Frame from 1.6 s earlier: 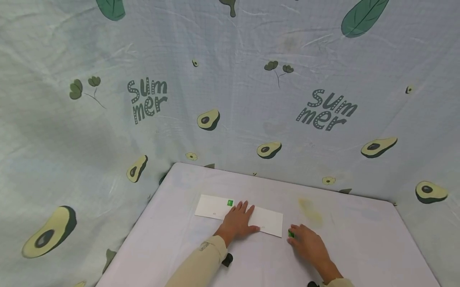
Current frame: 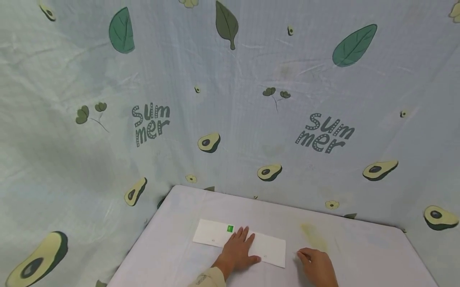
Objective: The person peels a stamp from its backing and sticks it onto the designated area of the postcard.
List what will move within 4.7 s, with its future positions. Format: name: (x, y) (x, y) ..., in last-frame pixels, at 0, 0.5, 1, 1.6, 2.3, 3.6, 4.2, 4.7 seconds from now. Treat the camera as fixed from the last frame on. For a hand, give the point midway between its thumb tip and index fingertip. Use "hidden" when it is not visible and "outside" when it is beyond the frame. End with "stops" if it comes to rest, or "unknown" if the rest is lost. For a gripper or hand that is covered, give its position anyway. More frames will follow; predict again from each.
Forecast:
left hand: (255, 246) (255, 246) (253, 244) (254, 240) (256, 229) (271, 212) (270, 211) (271, 215)
right hand: (294, 254) (295, 248) (289, 239) (283, 227) (278, 216) (275, 211) (270, 219) (272, 218)

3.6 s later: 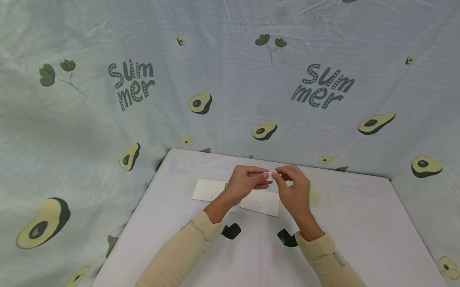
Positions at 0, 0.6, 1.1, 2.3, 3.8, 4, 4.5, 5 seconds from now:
small green stamp: (270, 175) (267, 177) (268, 178) (272, 182) stops
small white stamp backing paper: (270, 175) (267, 177) (268, 177) (285, 179) (300, 205) hidden hidden hidden
left hand: (266, 175) (265, 174) (266, 177) (268, 180) (269, 181) stops
right hand: (270, 173) (264, 181) (266, 180) (287, 180) (286, 194) (274, 190) (271, 187) (272, 186)

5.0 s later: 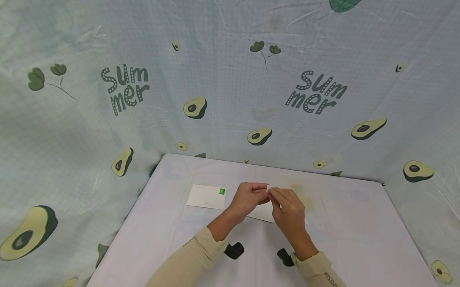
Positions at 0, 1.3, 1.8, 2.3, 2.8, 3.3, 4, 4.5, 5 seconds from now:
small green stamp: (268, 188) (267, 190) (269, 191) (273, 192) (270, 194) (269, 194) (272, 196) stops
left hand: (266, 189) (264, 185) (265, 189) (269, 192) (267, 191) (265, 189) (248, 196) (245, 204) (245, 204)

